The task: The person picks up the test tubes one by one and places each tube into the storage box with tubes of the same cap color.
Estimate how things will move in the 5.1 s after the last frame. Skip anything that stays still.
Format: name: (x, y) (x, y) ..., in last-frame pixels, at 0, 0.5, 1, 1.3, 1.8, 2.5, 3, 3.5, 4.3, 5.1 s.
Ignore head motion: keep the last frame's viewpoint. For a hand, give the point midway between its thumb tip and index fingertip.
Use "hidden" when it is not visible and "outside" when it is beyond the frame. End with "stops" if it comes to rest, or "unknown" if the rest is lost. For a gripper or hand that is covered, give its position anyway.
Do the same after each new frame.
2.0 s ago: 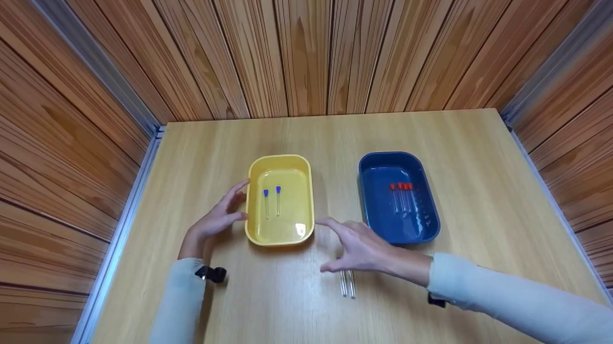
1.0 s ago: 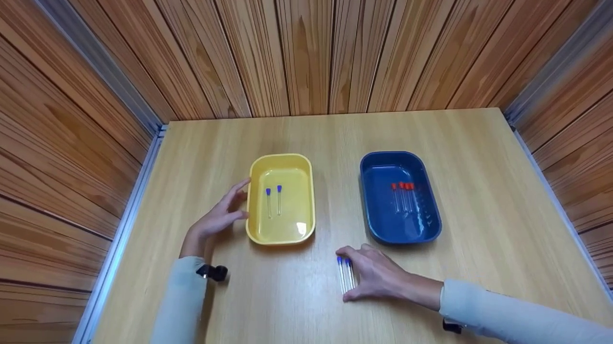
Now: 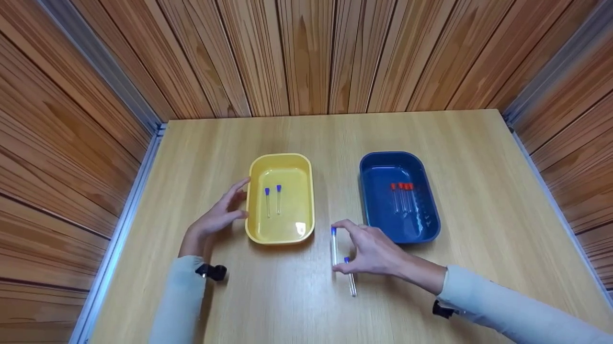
clear test tube with blue cap: (334, 247) (323, 229) (305, 212) (292, 205) (275, 194) (270, 185) (271, 189) stops
right hand: (336, 247) (325, 229) (309, 212) (296, 204) (278, 195) (270, 187) (272, 192) (273, 195) (276, 197) (275, 186)

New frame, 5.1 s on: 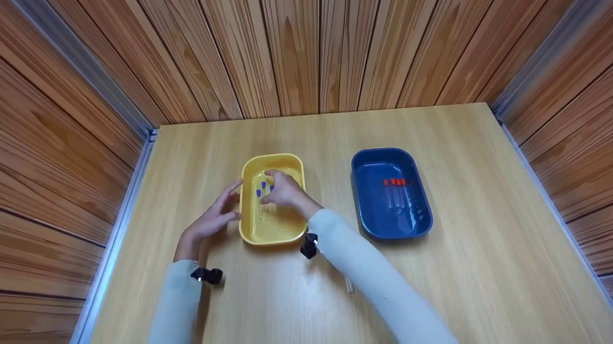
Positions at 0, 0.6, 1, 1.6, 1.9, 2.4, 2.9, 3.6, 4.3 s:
clear test tube with blue cap: (349, 284) (349, 284) (349, 284) (349, 284) (349, 284) (349, 284) (349, 284) (345, 272) (343, 272)
right hand: (268, 187) (271, 197) (275, 205) (290, 218) (303, 228) (322, 251) (339, 269) (349, 276) (348, 275)

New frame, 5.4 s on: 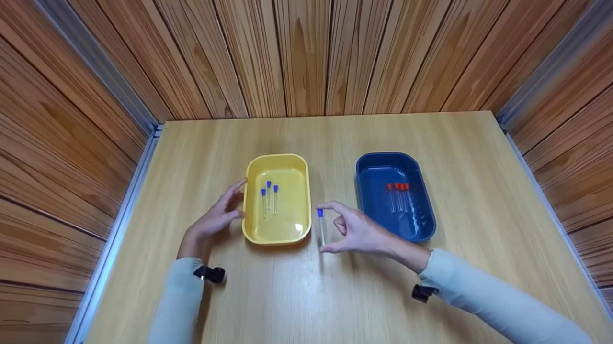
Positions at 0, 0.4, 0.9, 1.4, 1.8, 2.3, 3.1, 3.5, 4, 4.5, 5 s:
clear test tube with blue cap: (322, 228) (308, 210) (286, 197) (274, 184) (271, 182) (263, 185) (261, 195) (262, 198) (257, 204) stops
right hand: (321, 229) (309, 210) (287, 197) (276, 183) (272, 182) (264, 184) (262, 196) (263, 198) (264, 202) (260, 200) (259, 200)

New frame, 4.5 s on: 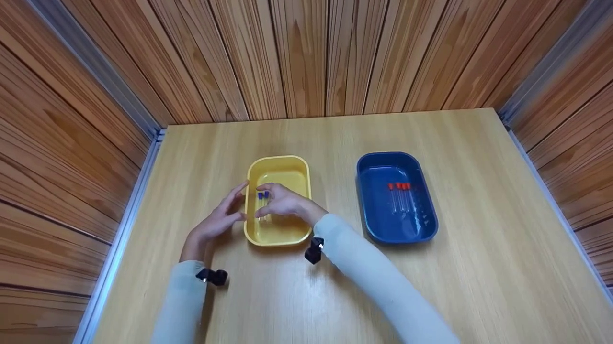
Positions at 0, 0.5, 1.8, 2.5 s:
right hand: (261, 202) (260, 202) (289, 196) (317, 198)

